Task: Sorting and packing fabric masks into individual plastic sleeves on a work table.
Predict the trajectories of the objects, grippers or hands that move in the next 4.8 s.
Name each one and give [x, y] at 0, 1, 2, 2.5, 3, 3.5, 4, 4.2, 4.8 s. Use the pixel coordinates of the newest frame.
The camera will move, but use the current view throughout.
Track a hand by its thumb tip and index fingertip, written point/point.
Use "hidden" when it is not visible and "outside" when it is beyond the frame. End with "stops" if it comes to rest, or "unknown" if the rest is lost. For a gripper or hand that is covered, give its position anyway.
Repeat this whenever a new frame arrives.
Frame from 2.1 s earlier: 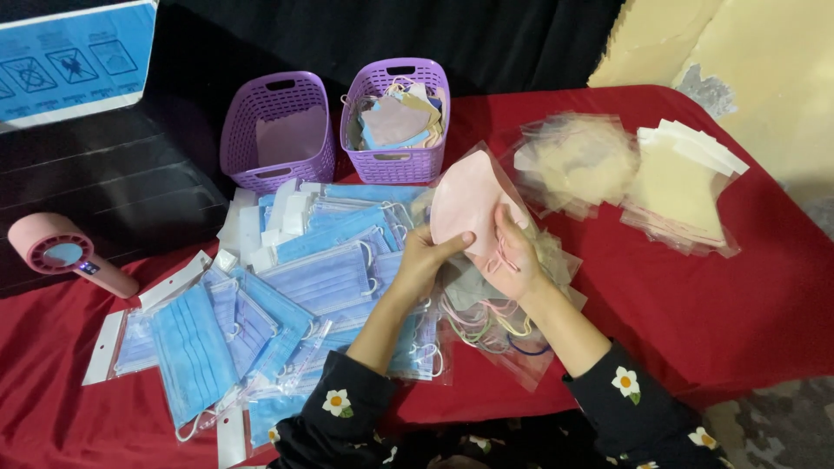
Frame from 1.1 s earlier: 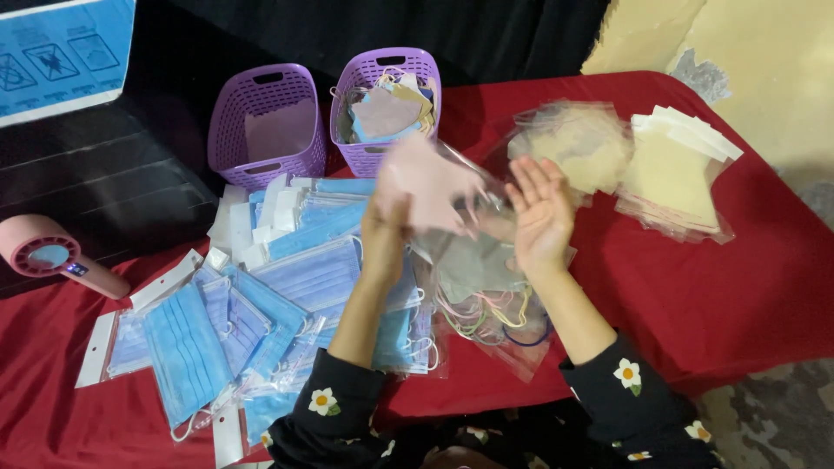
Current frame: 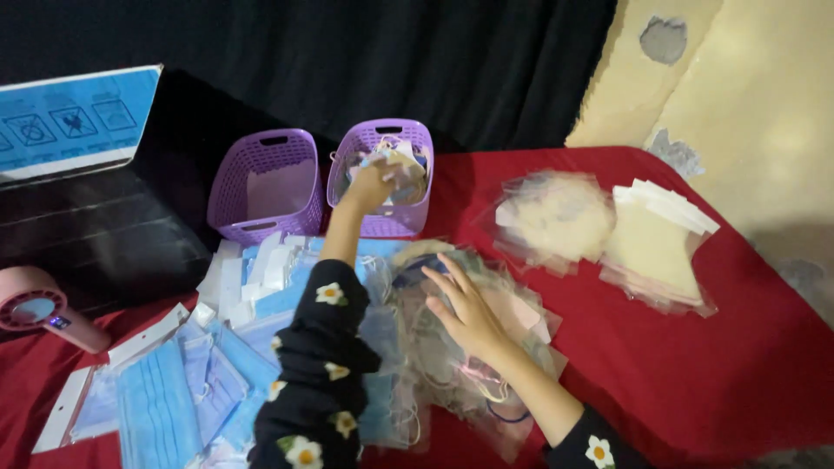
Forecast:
mauve fabric mask: [391, 173] [389, 168] [447, 303] [445, 323] stops
clear plastic sleeve: hidden hidden [546, 219] [457, 210] [447, 252] [405, 244] [450, 258] [449, 262] [420, 240]
left hand: [396, 177]/[403, 164] [381, 164]/[382, 166] [488, 319]/[481, 324] [428, 265]/[433, 248] [403, 254]/[402, 237] [406, 258]/[399, 258] [453, 282]/[434, 280] [426, 279]/[424, 254] [412, 273]/[399, 244]
right hand: [430, 299]/[421, 270] [439, 284]/[430, 268] [525, 242]/[532, 233] [499, 246]/[481, 241] [490, 251]/[472, 272] [458, 274]/[447, 278] [465, 257]/[459, 256] [487, 246]/[482, 252] [456, 267]/[445, 249]

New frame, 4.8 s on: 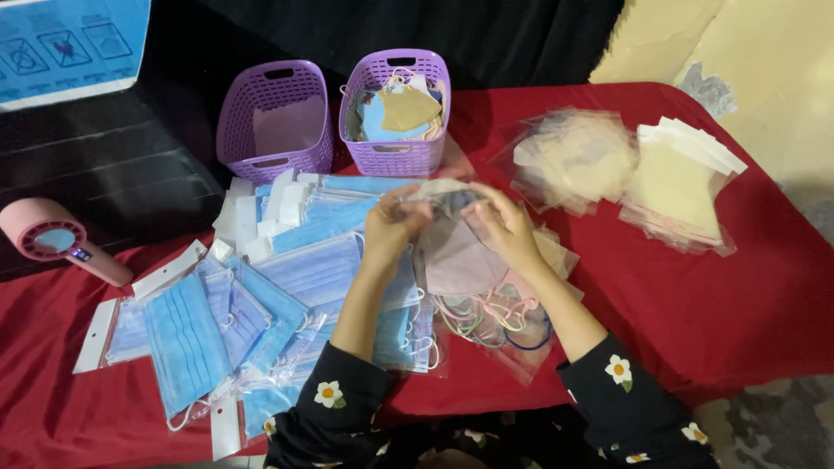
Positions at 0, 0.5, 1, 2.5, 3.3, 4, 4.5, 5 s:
mauve fabric mask: [463, 263] [452, 266] [456, 266] [459, 230] [461, 197] [462, 189] [456, 183] [449, 197]
clear plastic sleeve: [440, 182] [432, 195] [434, 197] [449, 194] [457, 181] [459, 181] [455, 176] [448, 179]
left hand: [432, 216]/[418, 187] [407, 191]/[382, 173] [403, 188]/[381, 174] [428, 198]/[403, 174] [424, 197]/[400, 174] [438, 204]/[420, 183] [442, 207]/[418, 173] [429, 203]/[402, 157]
right hand: [477, 209]/[466, 191] [456, 250]/[438, 232] [451, 242]/[453, 238] [474, 207]/[470, 200] [474, 217]/[487, 171] [468, 215]/[503, 165] [490, 203]/[508, 171] [474, 213]/[485, 199]

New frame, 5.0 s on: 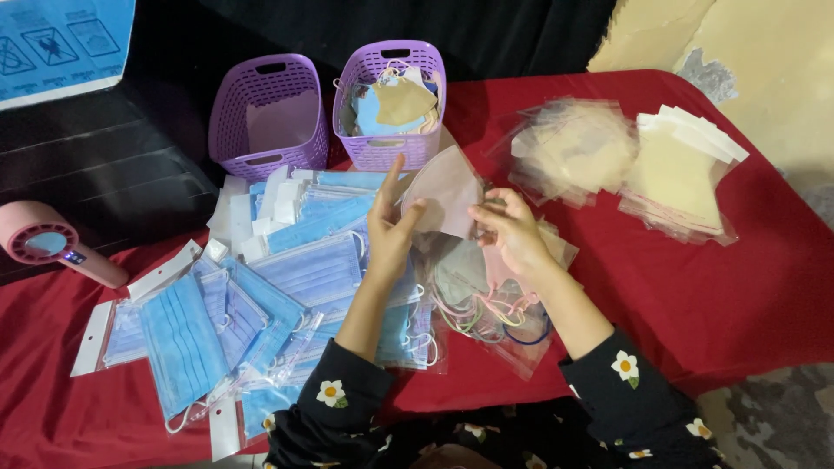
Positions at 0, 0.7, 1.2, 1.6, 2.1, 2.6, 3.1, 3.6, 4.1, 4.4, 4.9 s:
mauve fabric mask: [442, 193] [444, 192] [460, 176] [469, 169] [461, 186] [455, 188] [467, 182] stops
clear plastic sleeve: [442, 173] [443, 156] [459, 161] [469, 144] [461, 162] [456, 164] [466, 163] [460, 166] [466, 170] stops
left hand: [422, 199]/[394, 152] [427, 202]/[393, 155] [454, 215]/[449, 214] [463, 215]/[468, 189] [447, 211]/[432, 182] [456, 205]/[442, 180] [467, 216]/[458, 205] [445, 201]/[444, 199] [476, 235]/[475, 237] [482, 230]/[483, 233] [431, 206]/[440, 211]
right hand: [469, 208]/[480, 193] [454, 216]/[453, 218] [467, 202]/[471, 213] [485, 197]/[479, 191] [468, 205]/[469, 204] [468, 199]/[475, 221] [495, 182]/[477, 202] [483, 193]/[479, 205] [491, 191]/[482, 209] [495, 194]/[487, 208] [489, 198]/[486, 209]

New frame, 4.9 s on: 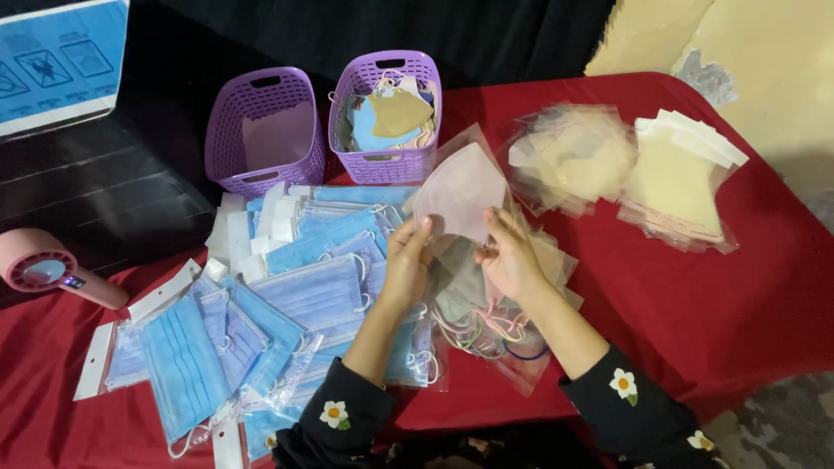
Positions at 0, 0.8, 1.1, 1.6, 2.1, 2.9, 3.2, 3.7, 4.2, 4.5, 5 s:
mauve fabric mask: [463, 191] [461, 231] [462, 241] [440, 234] stops
tan fabric mask: [397, 112] [397, 112] [397, 112] [408, 109] [404, 106] [440, 176] [451, 257] [429, 268] stops
clear plastic sleeve: [461, 185] [461, 226] [461, 235] [441, 231] [441, 231] [441, 231] hidden hidden hidden hidden hidden
clear plastic sleeve: hidden hidden hidden hidden hidden [569, 156] [569, 157] [465, 180] [440, 177] [429, 188] [440, 185]
left hand: [428, 216]/[438, 221] [455, 243]/[412, 184] [420, 239]/[414, 179] [400, 123]/[395, 98] [401, 126]/[385, 122] [400, 173]/[418, 146] [427, 237]/[439, 223] [379, 204]/[391, 184] [394, 207]/[367, 186] [393, 205]/[373, 199] [426, 222]/[411, 190]
right hand: [487, 207]/[484, 218] [503, 200]/[499, 183] [438, 258]/[434, 226] [439, 260]/[447, 244] [447, 236]/[442, 209] [547, 186]/[560, 177] [549, 182]/[568, 175] [499, 197]/[496, 173] [479, 209]/[479, 181] [449, 237]/[483, 173] [475, 215]/[509, 160]

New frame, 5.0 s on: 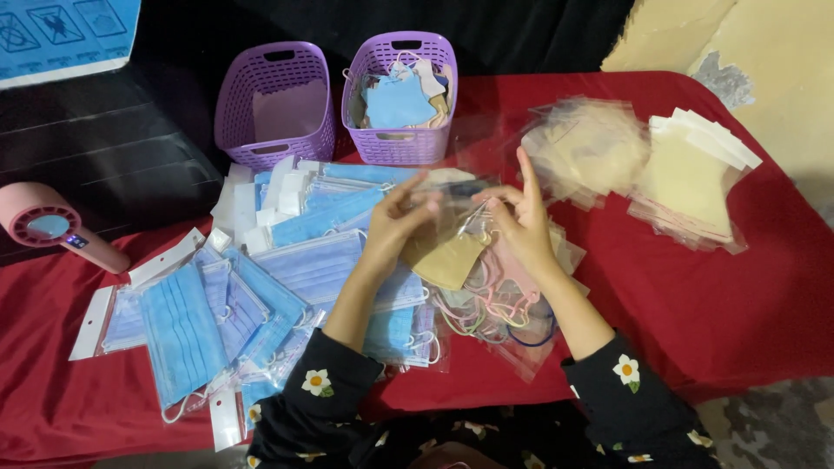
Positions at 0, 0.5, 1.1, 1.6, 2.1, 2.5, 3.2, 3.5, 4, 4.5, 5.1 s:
tan fabric mask: [446, 251] [434, 252] [446, 243] [446, 256] [458, 218] [470, 197] [479, 187] [484, 183] [481, 193] [492, 188] [470, 199]
clear plastic sleeve: [456, 169] [369, 148] [368, 145] [347, 150] [394, 159] [436, 173] [459, 168] [468, 166] [458, 164] [474, 158] [458, 172]
left hand: [440, 206]/[427, 174] [390, 181]/[383, 177] [396, 181]/[390, 180] [384, 178]/[379, 178] [408, 187]/[402, 185] [408, 187]/[416, 188] [434, 199]/[439, 195] [447, 208]/[451, 205] [445, 211]/[414, 159] [468, 233]/[445, 170] [448, 211]/[420, 162]
right hand: [489, 202]/[527, 149] [454, 250]/[439, 203] [461, 227]/[463, 213] [448, 256]/[448, 231] [472, 212]/[479, 212] [485, 200]/[490, 199] [493, 193]/[500, 197] [495, 191]/[503, 196] [473, 203]/[484, 200] [490, 194]/[498, 190] [469, 208]/[472, 201]

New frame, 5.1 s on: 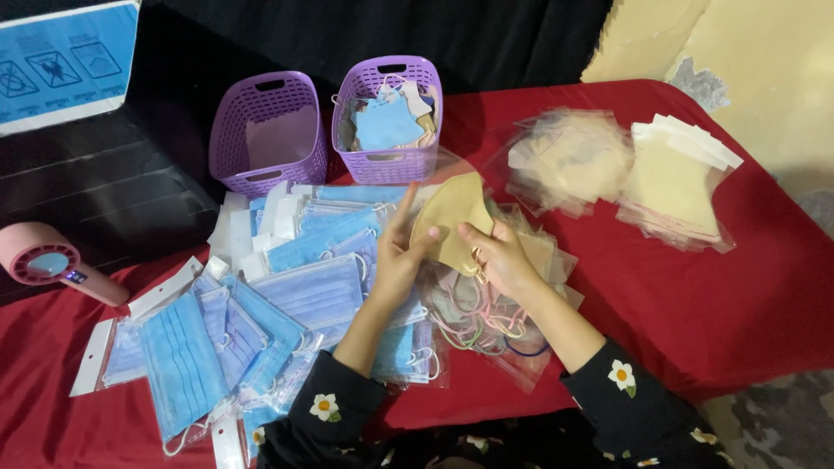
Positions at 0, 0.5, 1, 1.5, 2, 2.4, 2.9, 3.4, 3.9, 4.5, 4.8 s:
tan fabric mask: [452, 219] [445, 218] [441, 213] [446, 211] [461, 194] [451, 203] [452, 205] [447, 214] [456, 209] stops
clear plastic sleeve: [446, 189] [442, 183] [438, 181] [446, 175] [463, 170] [451, 178] [452, 184] [445, 193] [454, 194] [458, 206] [455, 209]
left hand: [438, 228]/[408, 182] [434, 228]/[404, 181] [412, 210]/[417, 191] [445, 231]/[413, 178] [463, 244]/[463, 220] [450, 236]/[443, 210] [461, 252]/[458, 247] [456, 230]/[448, 216] [461, 242]/[458, 247] [473, 247]/[464, 243] [443, 220]/[447, 222]
right hand: [459, 224]/[462, 216] [462, 216]/[464, 221] [453, 226]/[453, 220] [455, 224]/[464, 228] [483, 199]/[478, 218] [473, 197]/[472, 220] [468, 198]/[469, 221] [465, 208]/[457, 216] [478, 208]/[464, 196] [504, 196]/[471, 191] [498, 203]/[460, 201]

